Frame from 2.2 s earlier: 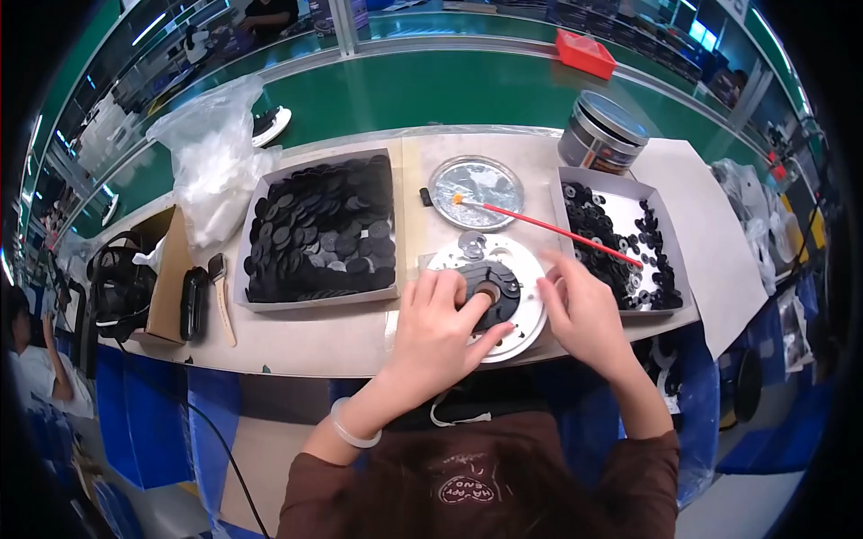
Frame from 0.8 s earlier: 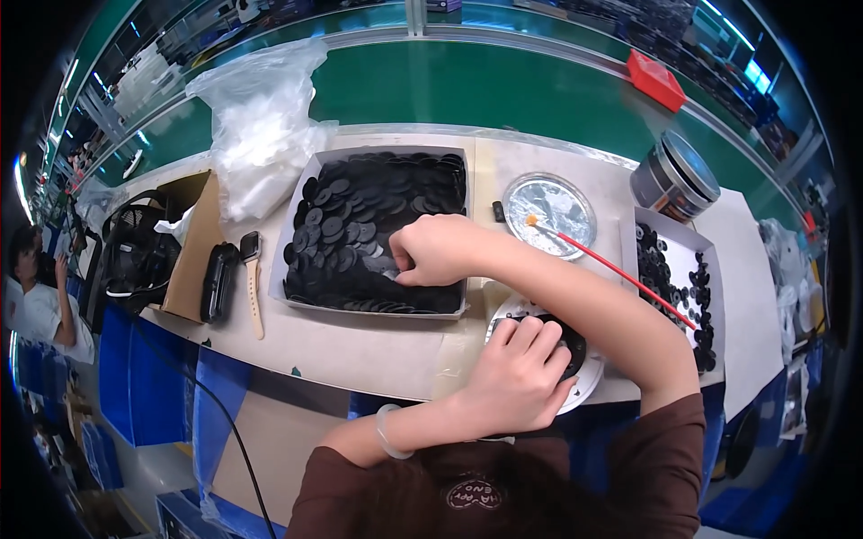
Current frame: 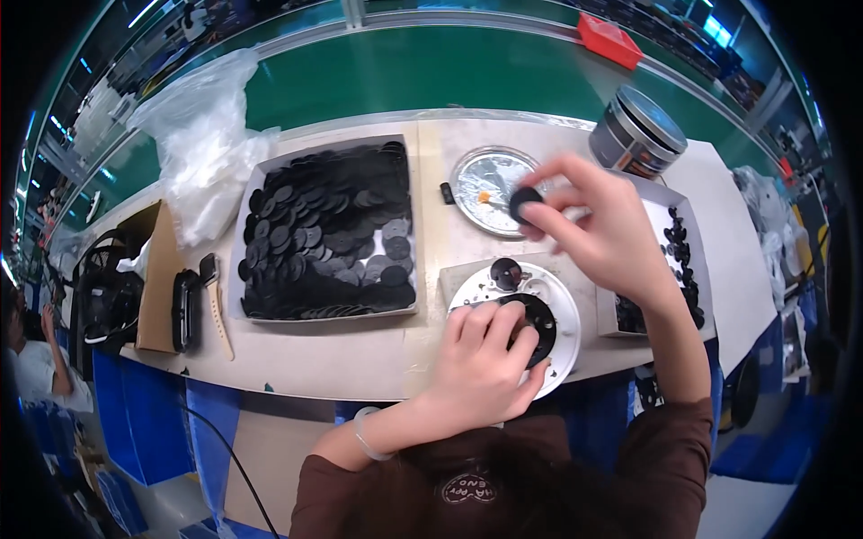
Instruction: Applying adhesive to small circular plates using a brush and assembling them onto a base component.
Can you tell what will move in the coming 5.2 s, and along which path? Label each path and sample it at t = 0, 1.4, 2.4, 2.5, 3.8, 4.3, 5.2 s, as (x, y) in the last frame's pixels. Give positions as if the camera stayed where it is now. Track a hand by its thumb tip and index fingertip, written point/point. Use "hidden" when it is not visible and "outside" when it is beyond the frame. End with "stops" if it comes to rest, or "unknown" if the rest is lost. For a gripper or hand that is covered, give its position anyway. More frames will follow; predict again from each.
large black gear disc: (526, 205) (539, 294) stops
small black gear: hidden (692, 244) (563, 314) (560, 314) (545, 323) stops
small black ring disc: hidden hidden hidden hidden (624, 241) (641, 227) (654, 217)
left hand: (534, 363)/(525, 339) (525, 360)/(530, 311) (527, 360)/(531, 315) (527, 360)/(530, 316) (520, 364)/(536, 331) stops
right hand: (530, 215)/(530, 191) (696, 248)/(694, 236) (567, 304)/(568, 302) (563, 302)/(563, 304) (623, 247)/(634, 240) (645, 228)/(644, 230) (652, 225)/(649, 213)

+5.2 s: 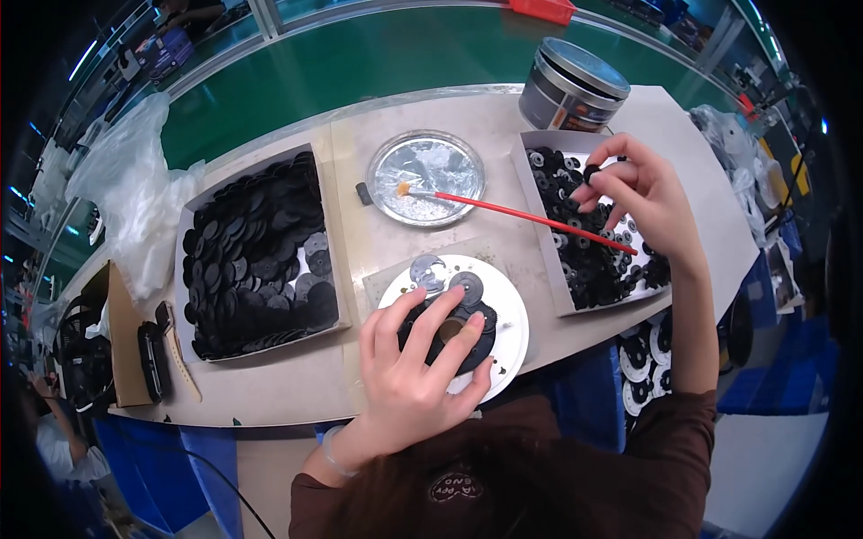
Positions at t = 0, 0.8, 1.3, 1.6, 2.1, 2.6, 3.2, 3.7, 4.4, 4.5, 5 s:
red-handled brush: (520, 214) (520, 214) (520, 214) (525, 182) (505, 86) (527, 81) (629, 266) (627, 332) (625, 318) (637, 335) (633, 227)
small black ring disc: (592, 174) (480, 303) hidden hidden hidden hidden hidden hidden hidden (482, 316) (482, 316)
right hand: (591, 183)/(586, 169) (482, 300)/(506, 314) (571, 248)/(578, 213) (618, 203)/(625, 176) (440, 124)/(437, 117) (503, 82)/(492, 89) (659, 240)/(644, 249) (633, 345)/(633, 328) (628, 327)/(629, 314) (635, 349)/(635, 333) (639, 224)/(634, 221)

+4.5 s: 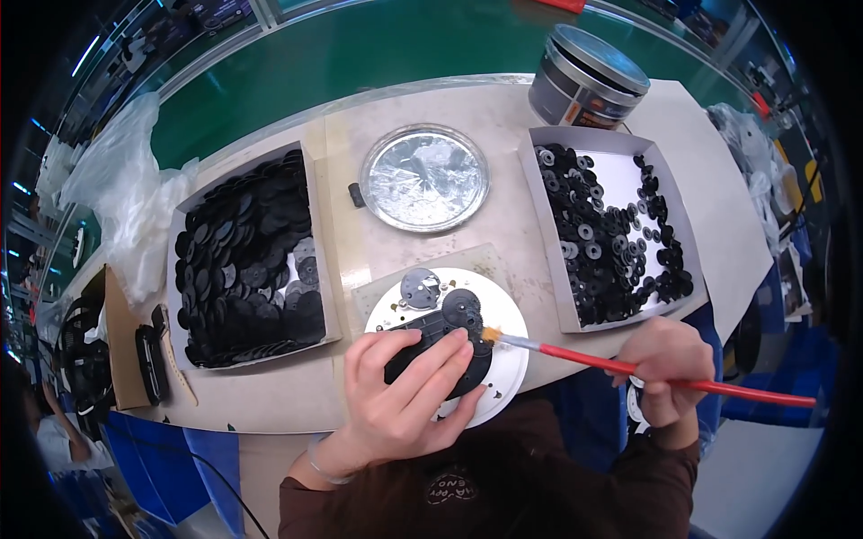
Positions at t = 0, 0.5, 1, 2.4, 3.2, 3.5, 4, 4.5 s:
white round base with black housing: (449, 346) (453, 344) (452, 346) (273, 87) (204, 125) stops
white round base with black housing: hidden hidden hidden hidden (715, 354) (480, 335) (455, 345) (453, 346)
red-handled brush: (647, 372) (656, 250) (543, 212) stops
left hand: (464, 384)/(466, 352) (467, 380)/(468, 349) (475, 378)/(458, 355) (242, 77)/(248, 62) (277, 306)/(268, 256) (427, 378)/(410, 345) (487, 381)/(458, 361) (493, 375)/(464, 351)
right hand: (643, 388)/(645, 367) (661, 244)/(656, 240) (672, 230)/(646, 232) (620, 343)/(616, 342) (757, 379)/(745, 352) (590, 311)/(550, 318) (551, 314)/(508, 277) (294, 275)/(275, 256)

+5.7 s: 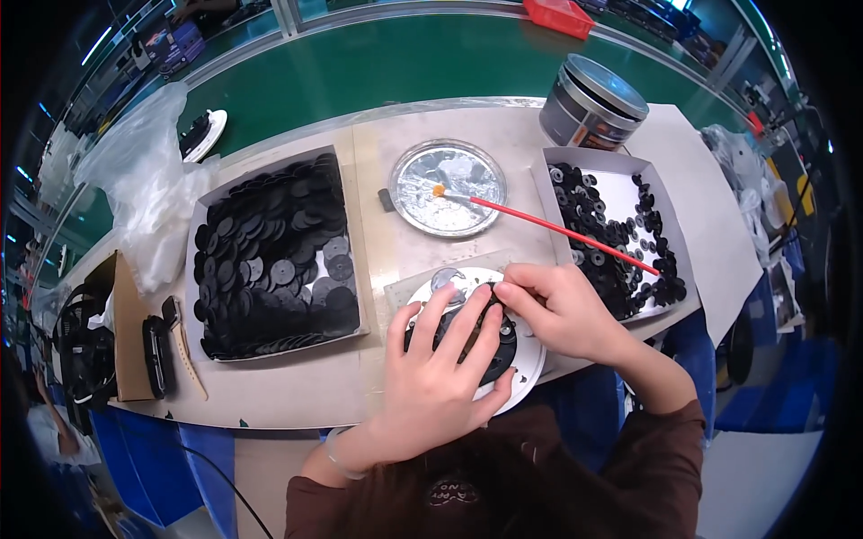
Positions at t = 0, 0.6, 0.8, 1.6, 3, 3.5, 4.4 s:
small black gear: hidden hidden hidden hidden (526, 306) (509, 321) (502, 326)
left hand: (495, 368)/(497, 312) (494, 369)/(489, 312) (495, 372)/(500, 315) (494, 373)/(491, 317) (494, 370)/(481, 323) (499, 370)/(484, 326) (495, 369)/(494, 332)
right hand: (502, 289)/(517, 303) (499, 291)/(508, 299) (505, 291)/(515, 303) (596, 234)/(602, 258) (529, 321)/(508, 293) (510, 310)/(506, 312) (577, 203)/(582, 201)

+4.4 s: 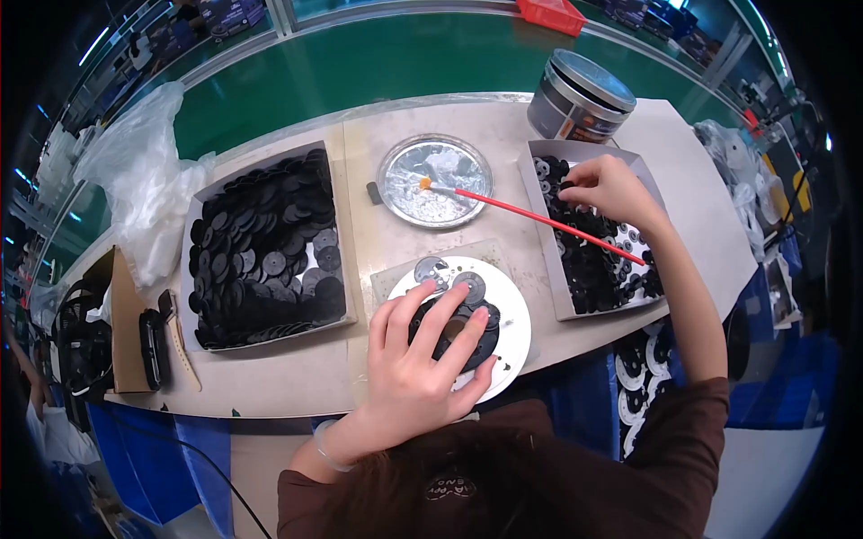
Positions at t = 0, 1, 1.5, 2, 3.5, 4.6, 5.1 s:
red-handled brush: (537, 217) (537, 217) (537, 217) (544, 138) (566, 110) (615, 336) (625, 335)
small black ring disc: (562, 190) (486, 302) hidden hidden hidden (485, 321) (485, 321)
left hand: (481, 356)/(479, 319) (479, 362)/(485, 326) (477, 362)/(482, 325) (479, 363)/(484, 321) (479, 363)/(479, 324) (474, 366)/(469, 330) (473, 366)/(464, 336)
right hand: (565, 195)/(570, 193) (491, 297)/(507, 304) (547, 252)/(557, 231) (564, 134)/(557, 123) (518, 121)/(513, 127) (608, 340)/(614, 329) (618, 324)/(621, 320)

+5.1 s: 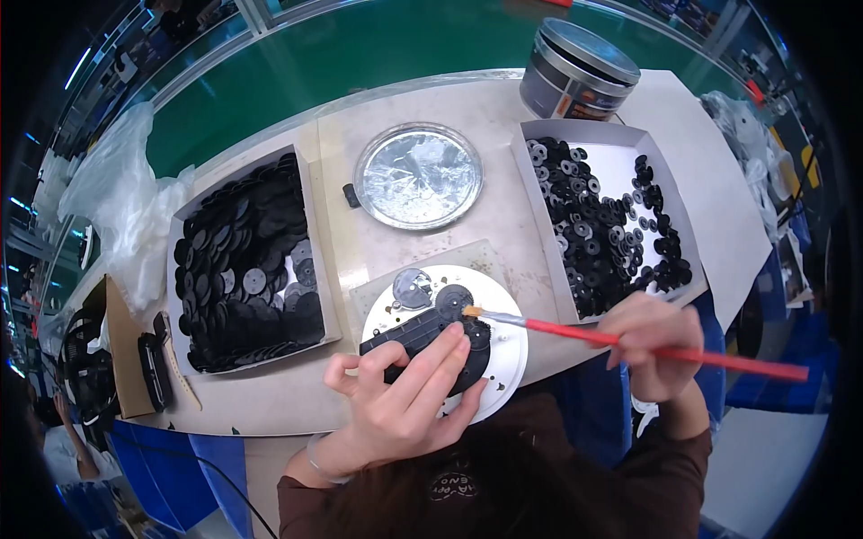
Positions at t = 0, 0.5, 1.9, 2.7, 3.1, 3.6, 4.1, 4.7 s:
white round base with black housing: (446, 345) (449, 344) (449, 280) (256, 89) (226, 104) stops
white round base with black housing: hidden hidden hidden hidden (633, 352) (676, 368) (446, 351) (450, 339)
red-handled brush: (634, 345) (650, 331) (501, 188) stops
left hand: (467, 381)/(455, 351) (467, 382)/(457, 352) (442, 305)/(406, 278) (249, 87)/(241, 77) (224, 126)/(227, 88) (202, 306)/(189, 261) (437, 389)/(387, 354) (470, 379)/(443, 352)
right hand: (624, 344)/(629, 338) (638, 337)/(644, 326) (683, 237)/(674, 220) (646, 358)/(641, 362) (625, 371)/(620, 372) (689, 355)/(686, 366) (530, 354)/(511, 348) (519, 281)/(490, 262)

